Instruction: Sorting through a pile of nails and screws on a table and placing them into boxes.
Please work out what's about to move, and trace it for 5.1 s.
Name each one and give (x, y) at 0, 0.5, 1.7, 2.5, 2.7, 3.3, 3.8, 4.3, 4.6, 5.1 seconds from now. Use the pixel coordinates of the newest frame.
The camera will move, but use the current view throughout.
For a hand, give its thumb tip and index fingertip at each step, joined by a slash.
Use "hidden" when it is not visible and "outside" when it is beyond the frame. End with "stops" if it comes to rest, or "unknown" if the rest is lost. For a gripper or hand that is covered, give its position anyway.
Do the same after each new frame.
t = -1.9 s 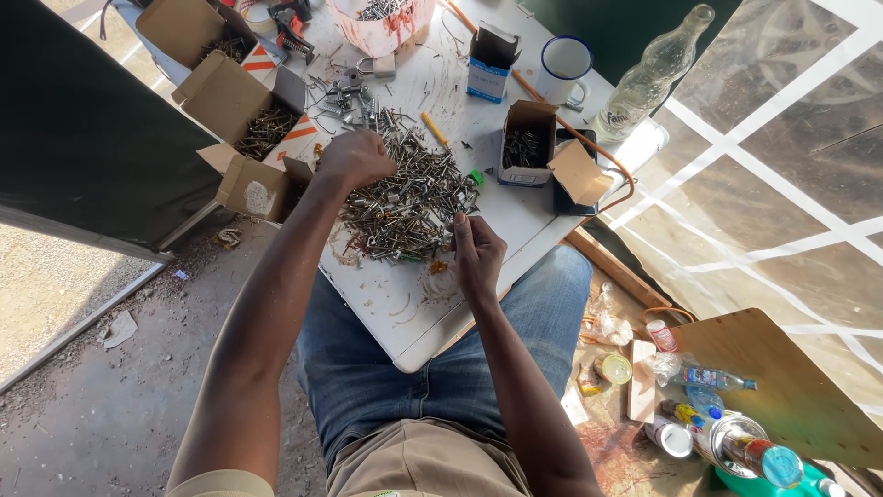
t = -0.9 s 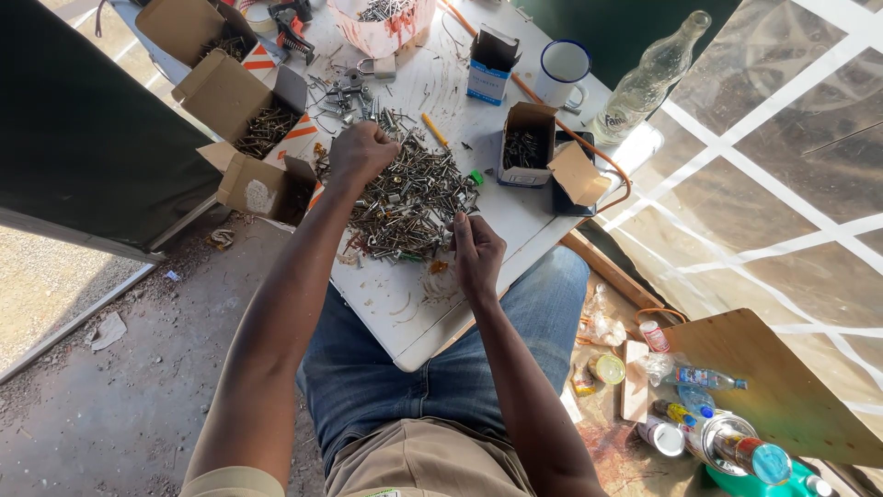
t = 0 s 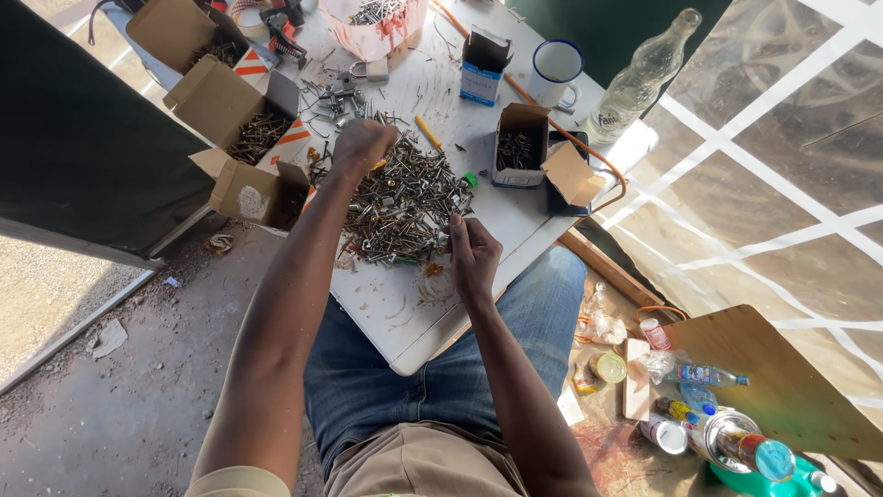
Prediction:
handful of brass-coloured screws: hidden hidden hidden hidden (349, 162) (308, 274) (327, 279) (319, 278) stops
left hand: (392, 137)/(384, 149) (374, 91)/(375, 103) (374, 139)/(354, 159) (366, 128)/(367, 139) (352, 135)/(359, 149) (296, 243)/(306, 266) (316, 254)/(326, 256) stops
right hand: (458, 214)/(441, 229) (449, 215)/(438, 233) (447, 214)/(434, 232) (443, 215)/(432, 233) (442, 212)/(431, 232) (441, 217)/(429, 237) (320, 194)/(323, 188) (364, 194)/(364, 183) (382, 167)/(379, 155) (360, 179)/(364, 175)

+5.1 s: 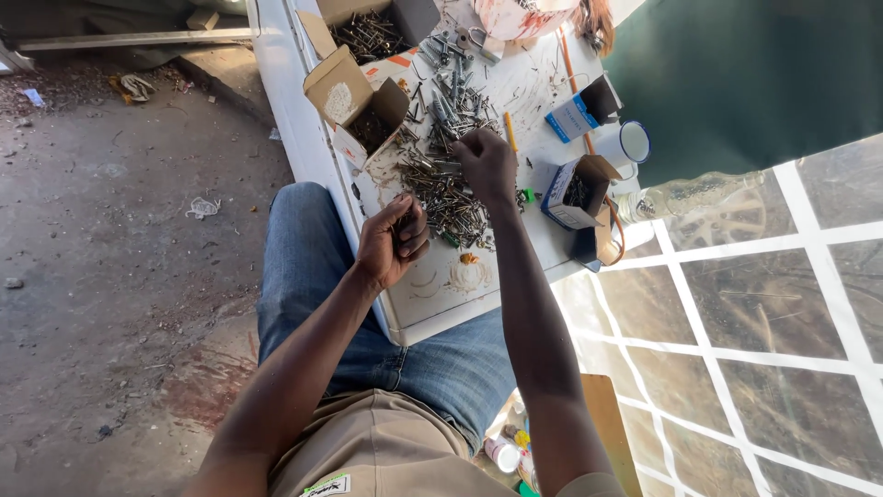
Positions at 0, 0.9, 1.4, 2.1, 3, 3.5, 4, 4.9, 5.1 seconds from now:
right hand: (453, 148)/(457, 146) (495, 148)/(492, 142) (450, 181)/(453, 182) (477, 152)/(475, 154) (458, 153)/(453, 161) (420, 177)/(425, 174) (461, 162)/(458, 163) (445, 162)/(444, 166) (492, 161)/(479, 161)

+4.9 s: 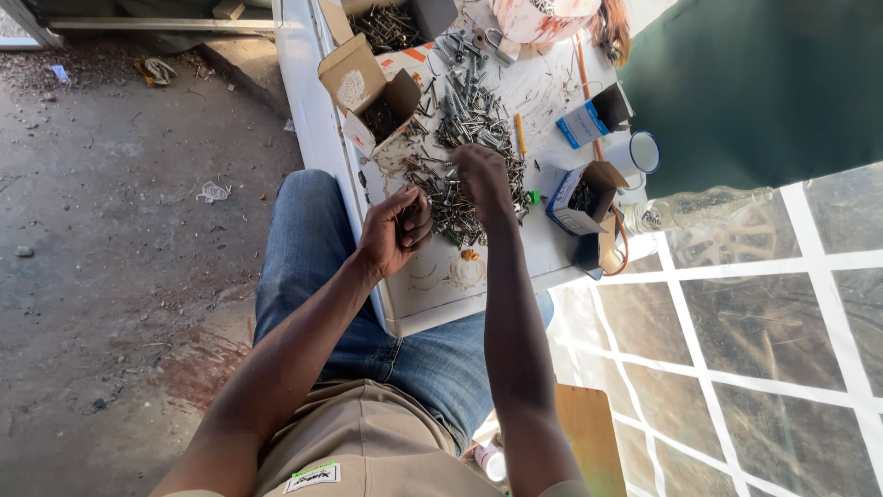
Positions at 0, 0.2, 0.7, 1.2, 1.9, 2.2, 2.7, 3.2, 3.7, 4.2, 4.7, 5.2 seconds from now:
handful of brass-coloured screws: (407, 221) (406, 221) (400, 219) (400, 216) (395, 228) (392, 233) (387, 243) (391, 245) (400, 242) stops
left hand: (416, 192)/(423, 203) (417, 193)/(424, 204) (400, 181)/(421, 202) (381, 175)/(422, 186) (398, 214)/(425, 215) (410, 209)/(446, 218) (363, 195)/(392, 236) (372, 198)/(397, 237) (375, 199)/(410, 224) (374, 197)/(400, 240) (384, 198)/(396, 244) (386, 199)/(396, 245)
right hand: (454, 155)/(453, 159) (500, 156)/(488, 156) (432, 97)/(438, 104) (442, 114)/(444, 121) (405, 237)/(405, 215) (411, 246)/(409, 221) (477, 234)/(487, 229) (433, 200)/(435, 186) (455, 193)/(463, 198) (449, 226)/(460, 217) (506, 171)/(510, 165) (488, 179)/(492, 173)

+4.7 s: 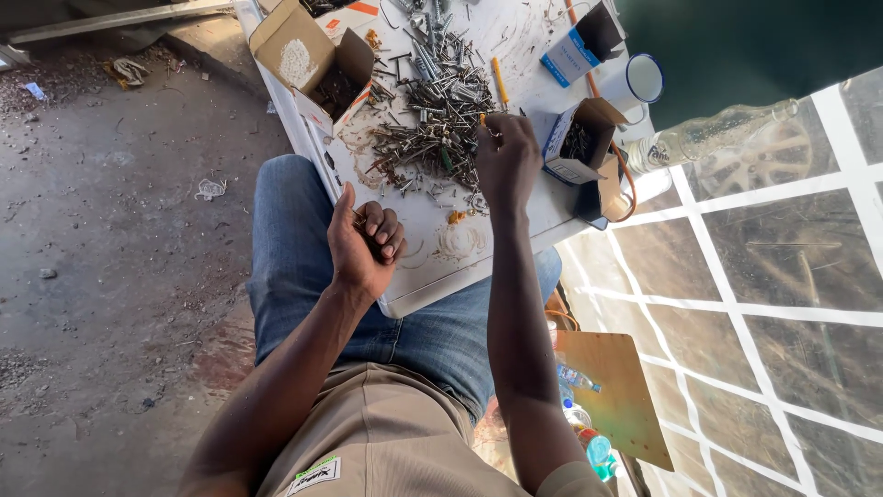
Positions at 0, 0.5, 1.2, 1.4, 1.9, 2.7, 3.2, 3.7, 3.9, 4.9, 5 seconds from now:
small open cardboard box with orange stripes: (315, 72) (315, 72) (315, 72) (315, 72) (315, 72) (315, 72) (315, 72) (315, 72) (315, 72) (255, 70) (240, 99)
yellow pencil: (483, 121) (476, 130) (466, 142) stops
left hand: (346, 184)/(367, 231) (347, 185)/(367, 232) (343, 185)/(399, 193) (343, 182)/(378, 215) outside/(318, 2) outside (483, 81)/(455, 38) (471, 93)/(435, 49) (468, 86)/(422, 48) (307, 122)/(252, 102) (294, 152)/(236, 132)
right hand: (482, 130)/(485, 122) (464, 141)/(468, 133) (433, 161)/(459, 123) (449, 153)/(481, 119) (464, 164)/(496, 141) (469, 161)/(496, 147) (485, 155)/(512, 149) (504, 151)/(537, 140) (503, 151)/(536, 140) (444, 168)/(471, 140) (369, 180)/(375, 149)

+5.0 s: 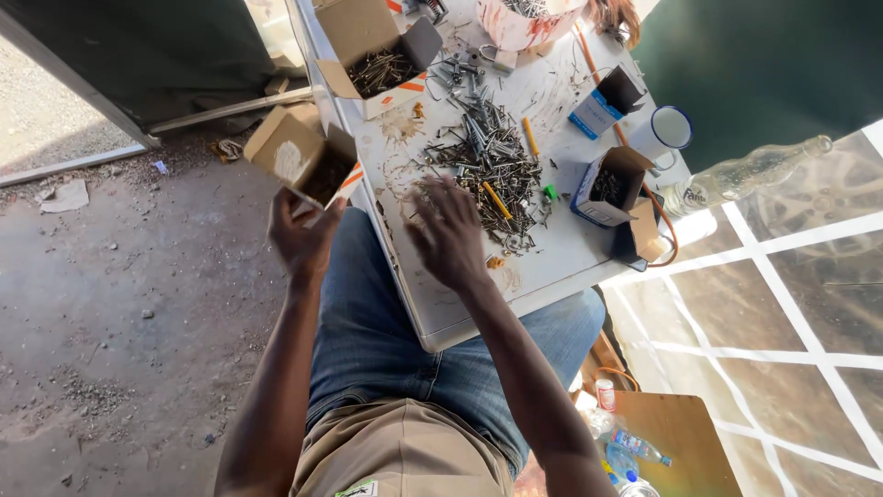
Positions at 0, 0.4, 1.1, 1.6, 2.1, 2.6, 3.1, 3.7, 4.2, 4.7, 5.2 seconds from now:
small open cardboard box with orange stripes: (306, 162) (311, 234) (278, 260) (347, 181) (400, 117) (397, 116) (402, 115) (407, 120) (403, 116) stops
pink-stained plastic tub of nails: (530, 19) (530, 19) (530, 19) (530, 19) outside outside (583, 10) stops
small tan wooden block: hidden hidden hidden hidden hidden (512, 11) (512, 11) (511, 45) (510, 73) (514, 80) (514, 80)
left hand: (345, 201)/(302, 187) (346, 267)/(308, 250) (306, 291)/(277, 279) (369, 220)/(343, 202) (421, 150)/(385, 141) stops
right hand: (405, 221)/(410, 195) (436, 167)/(439, 152) (422, 67)/(428, 71) (461, 87)/(467, 78) (533, 13)/(538, 27) outside (579, 1)/(572, 26) (457, 8)/outside (452, 93)/(453, 62) (424, 26)/outside (444, 77)/(442, 82)

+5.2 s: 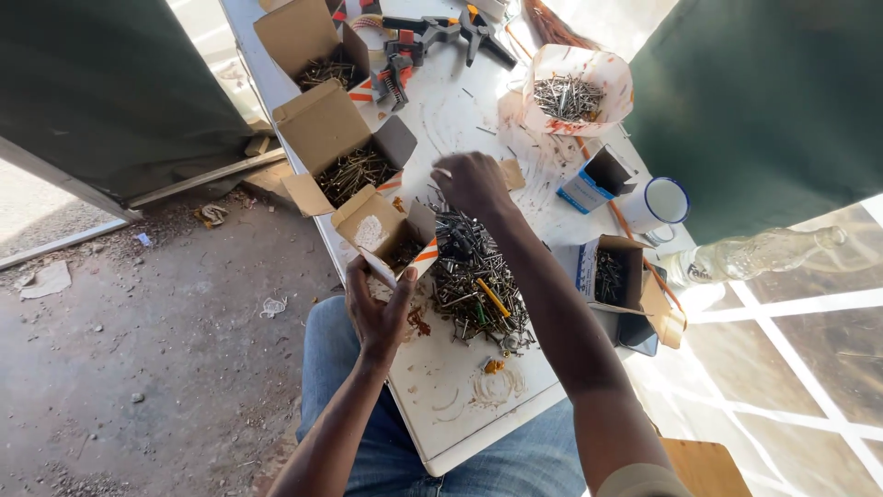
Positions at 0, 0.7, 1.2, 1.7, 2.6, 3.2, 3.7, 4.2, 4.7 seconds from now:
small open cardboard box with orange stripes: (388, 242) (394, 240) (391, 241) (393, 243) (356, 246) stops
black and orange spring clamp: (392, 77) (409, 59) (400, 66) stops
left hand: (415, 272)/(378, 262) (417, 275)/(381, 267) (415, 274)/(381, 267) (417, 277)/(381, 272) (383, 270)/(349, 263) (382, 270)/(338, 262) (381, 270)/(338, 254) (382, 277)/(339, 257) (383, 277)/(341, 259)
right hand: (432, 173)/(430, 177) (416, 93)/(409, 92) (404, 140)/(414, 143) (379, 142)/(354, 115) (413, 233)/(394, 215) (460, 152)/(464, 129) (455, 158)/(450, 142) (467, 185)/(471, 165) (484, 167)/(510, 145)

